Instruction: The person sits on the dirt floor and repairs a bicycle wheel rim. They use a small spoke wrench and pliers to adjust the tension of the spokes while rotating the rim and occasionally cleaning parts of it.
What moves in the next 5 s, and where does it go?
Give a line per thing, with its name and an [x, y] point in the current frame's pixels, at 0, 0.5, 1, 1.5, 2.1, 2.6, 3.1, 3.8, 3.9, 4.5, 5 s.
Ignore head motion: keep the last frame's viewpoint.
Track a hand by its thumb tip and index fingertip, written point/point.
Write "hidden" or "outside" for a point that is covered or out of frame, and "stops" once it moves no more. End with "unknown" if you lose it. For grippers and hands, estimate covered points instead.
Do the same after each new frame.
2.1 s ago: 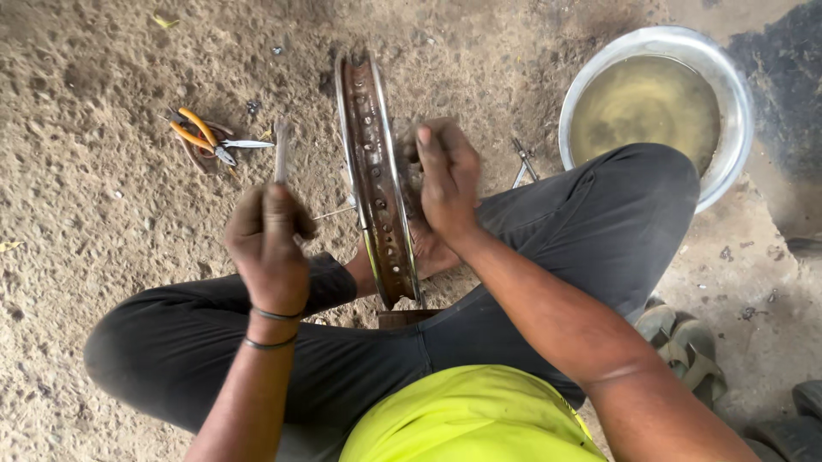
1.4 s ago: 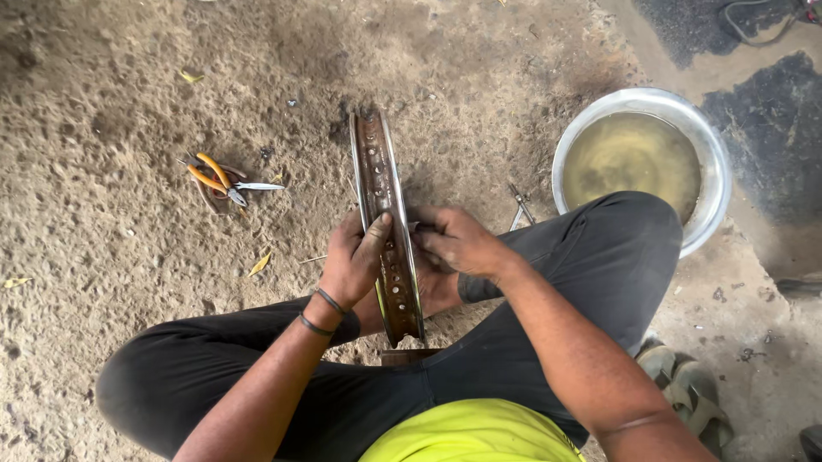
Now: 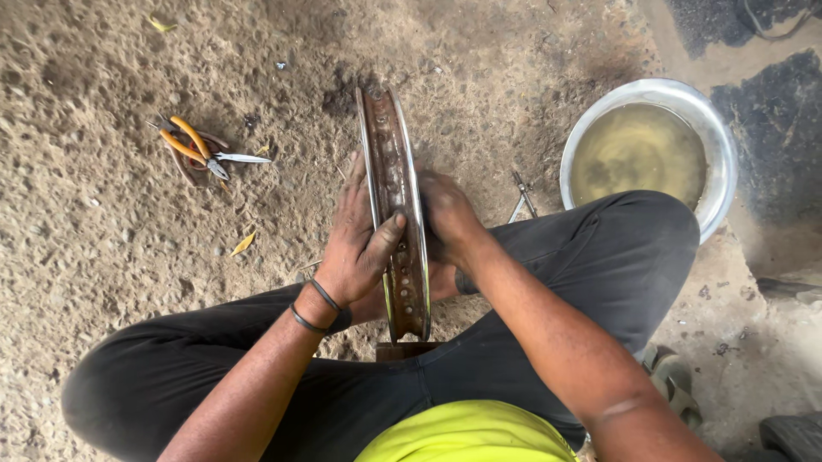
rusty spoked wheel rim: [396, 214] [396, 217] [384, 212] [402, 228] [394, 213] [391, 207] [385, 204] [390, 215] [392, 214] [422, 208] [406, 206]
small silver spoke wrench: hidden [366, 214] [359, 253] [442, 221] hidden hidden hidden [428, 178] [422, 173] hidden hidden
left hand: [403, 220]/[379, 160] [374, 234]/[355, 218] [348, 259]/[361, 269] [413, 260]/[411, 255] [397, 211]/[392, 213] [385, 217]/[387, 224] [373, 213]/[378, 225] [393, 214]/[399, 217] [394, 216]/[389, 190] [405, 184]/[393, 152] [428, 255]/[410, 251]
right hand: [416, 169]/[393, 175] [404, 192]/[392, 198] [404, 185]/[392, 184] [451, 233]/[429, 231] [425, 232]/[404, 217] [418, 229]/[397, 213] [413, 237]/[408, 221] [433, 184]/[422, 179] [425, 181]/[407, 184] [420, 171]/[409, 169] [435, 153]/[433, 148]

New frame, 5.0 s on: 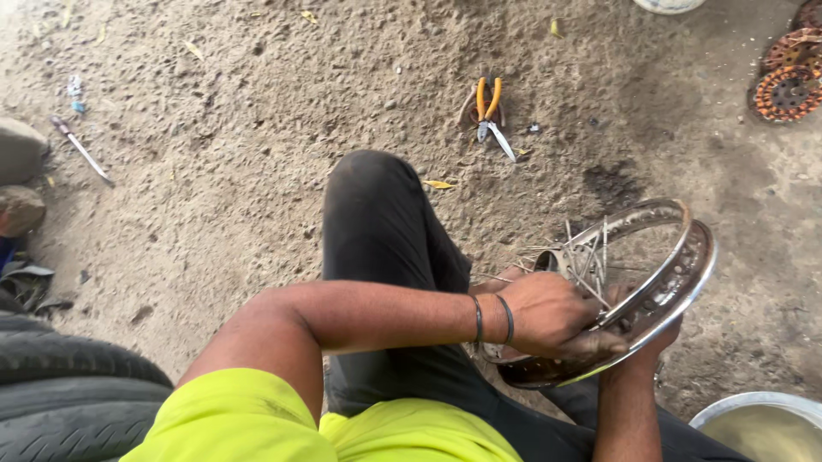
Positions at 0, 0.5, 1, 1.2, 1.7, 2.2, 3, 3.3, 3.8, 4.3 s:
rusty spoked wheel rim: [610, 293] [610, 299] [664, 312] [664, 312] [631, 298] [616, 293] [642, 289] [631, 292] [595, 296] [605, 298]
small silver spoke wrench: hidden hidden [727, 363] [681, 343] [638, 336] [648, 318] [663, 291] [641, 286] [595, 277] [567, 285]
left hand: [615, 341]/[579, 320] [556, 247]/[560, 249] [670, 335]/[667, 322] [647, 265]/[629, 258] [622, 291]/[607, 295] [603, 294]/[596, 296] [621, 297]/[640, 258] [645, 243]/[654, 232] [600, 289]/[562, 272] [556, 280]/[543, 292]
right hand: [654, 285]/[653, 280] [670, 299]/[661, 288] [730, 357]/[703, 342] [669, 333]/[682, 307] [646, 320]/[650, 314] [627, 345]/[636, 345] [652, 297]/[608, 286] [632, 274]/[611, 271] [621, 289]/[606, 278] [644, 293]/[631, 279]

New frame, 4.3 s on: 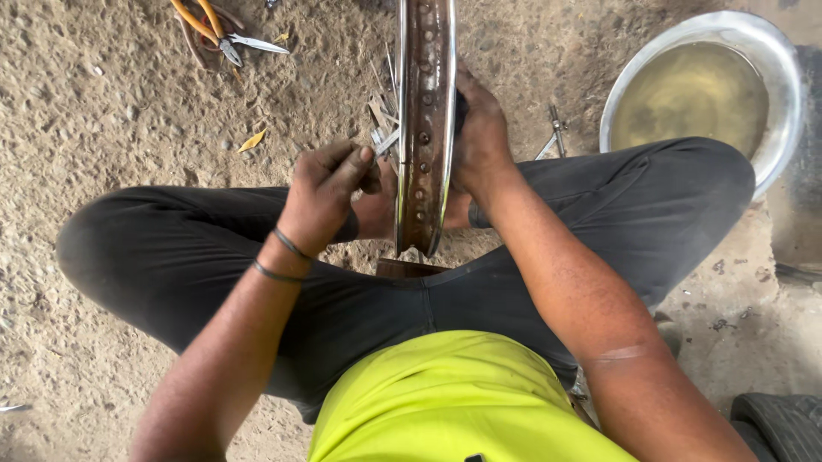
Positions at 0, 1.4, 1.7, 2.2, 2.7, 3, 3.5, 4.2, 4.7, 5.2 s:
rusty spoked wheel rim: [425, 122] [424, 105] [422, 105] [425, 107] [421, 98] [430, 101] [448, 114] [421, 119] [425, 110] [425, 109]
small silver spoke wrench: [384, 145] hidden [466, 111] [480, 99] [480, 72] hidden hidden hidden hidden [476, 126]
left hand: [368, 151]/[374, 169] [433, 121]/[433, 112] [431, 123]/[442, 121] [434, 130]/[448, 127] [439, 118]/[414, 47] [428, 101]/[414, 29] [427, 178]/[409, 141] [401, 150]/[405, 135] [428, 89]/[390, 31] [431, 110]/[444, 115]
right hand: [462, 79]/[444, 76] [455, 125]/[444, 119] [477, 108]/[483, 101] [480, 109]/[483, 109] [479, 81]/[448, 95] [446, 77]/[439, 83] [469, 81]/[453, 83] [507, 116]/[493, 107] [467, 123]/[450, 101] [471, 106]/[473, 104]

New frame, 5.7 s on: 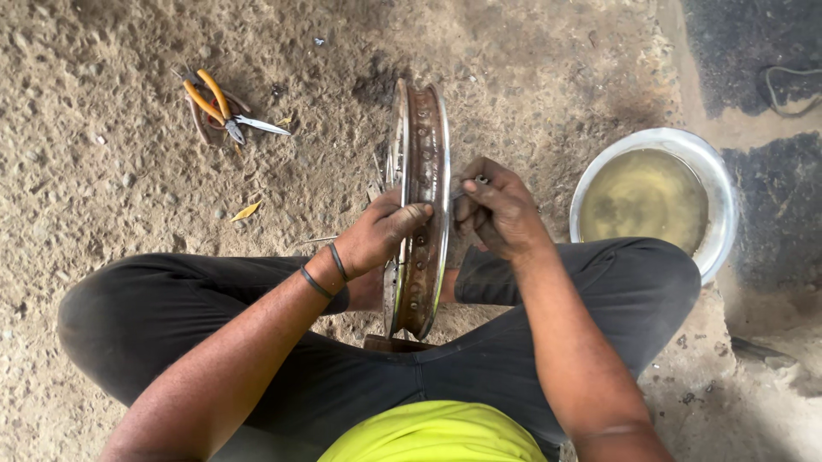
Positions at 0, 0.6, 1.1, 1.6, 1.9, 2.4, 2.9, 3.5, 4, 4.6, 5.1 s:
small silver spoke wrench: [467, 187] hidden hidden [387, 221] [402, 223] [426, 226] [452, 229] [461, 232] [447, 267] [463, 222] hidden
left hand: [423, 210]/[429, 211] [437, 218]/[422, 149] [439, 227]/[393, 214] [376, 222]/[391, 209] [416, 225]/[427, 195] [427, 212]/[394, 159] [420, 205]/[427, 217] [425, 209]/[430, 225] [421, 208]/[429, 216] [416, 199]/[420, 219] [430, 207]/[412, 172]
right hand: [472, 183]/[468, 188] [442, 175]/[429, 178] [465, 181]/[427, 191] [445, 178]/[437, 175] [486, 222]/[475, 213] [475, 214]/[460, 187] [449, 215]/[454, 203] [466, 241]/[468, 238] [444, 256]/[426, 226] [480, 242]/[478, 223] [473, 167]/[443, 180]

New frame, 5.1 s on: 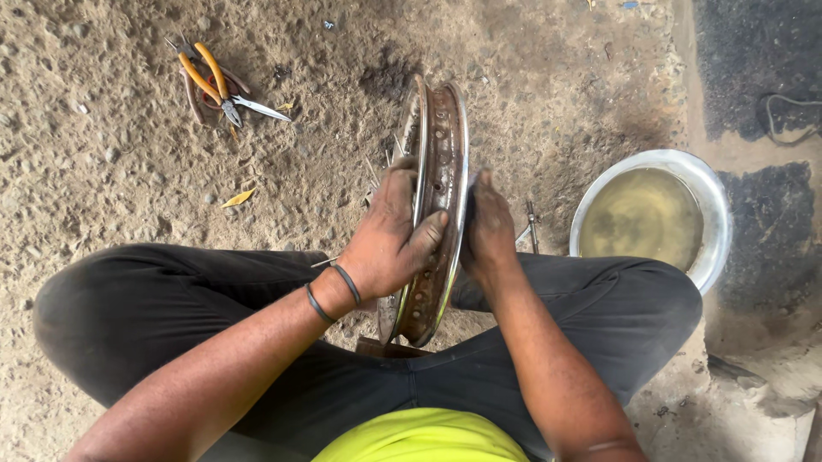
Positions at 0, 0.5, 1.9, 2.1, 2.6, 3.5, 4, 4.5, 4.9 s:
rusty spoked wheel rim: [432, 213] [439, 218] [432, 238] [428, 226] [428, 221] [440, 220] [435, 219] [433, 237] [433, 237]
small silver spoke wrench: hidden hidden hidden [463, 249] hidden hidden hidden [377, 144] [515, 237]
left hand: [441, 219]/[425, 180] [449, 235]/[403, 169] [441, 218]/[416, 170] [436, 213]/[429, 222] [437, 218]/[438, 231] [459, 234]/[443, 162] [427, 272]/[414, 265] [372, 178]/[372, 185] [434, 233]/[424, 221]
right hand: [485, 177]/[451, 187] [471, 187]/[445, 185] [443, 231]/[430, 216] [464, 231]/[462, 208] [482, 199]/[481, 197] [450, 182]/[432, 187] [444, 198]/[441, 190] [503, 180]/[491, 187] [522, 223]/[502, 205]

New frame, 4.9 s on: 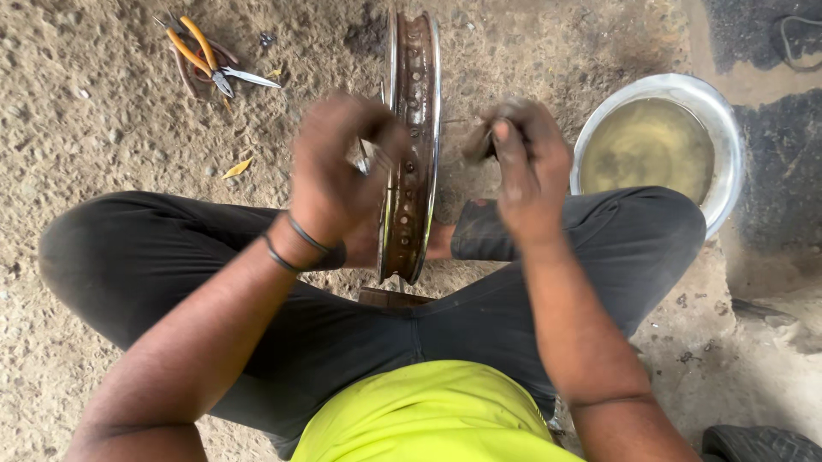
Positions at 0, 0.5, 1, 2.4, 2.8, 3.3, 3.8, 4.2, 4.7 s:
rusty spoked wheel rim: [411, 148] [411, 147] [412, 148] [435, 156] [416, 152] stops
small silver spoke wrench: [492, 139] [446, 147] [455, 166] hidden [370, 146] [495, 131] [481, 145] [471, 155] [460, 167]
left hand: [407, 138]/[397, 127] [421, 142]/[420, 149] [424, 152]/[432, 158] [428, 180]/[402, 129] [346, 133]/[365, 116] [409, 144]/[396, 129] [417, 132]/[403, 142] [416, 133]/[406, 155] [417, 151]/[421, 157]
right hand: [495, 118]/[476, 109] [438, 158]/[424, 146] [461, 180]/[469, 175] [446, 122]/[439, 126] [465, 108]/[459, 116] [494, 109]/[485, 92] [430, 167]/[413, 157] [436, 165]/[418, 158] [469, 168]/[476, 160]

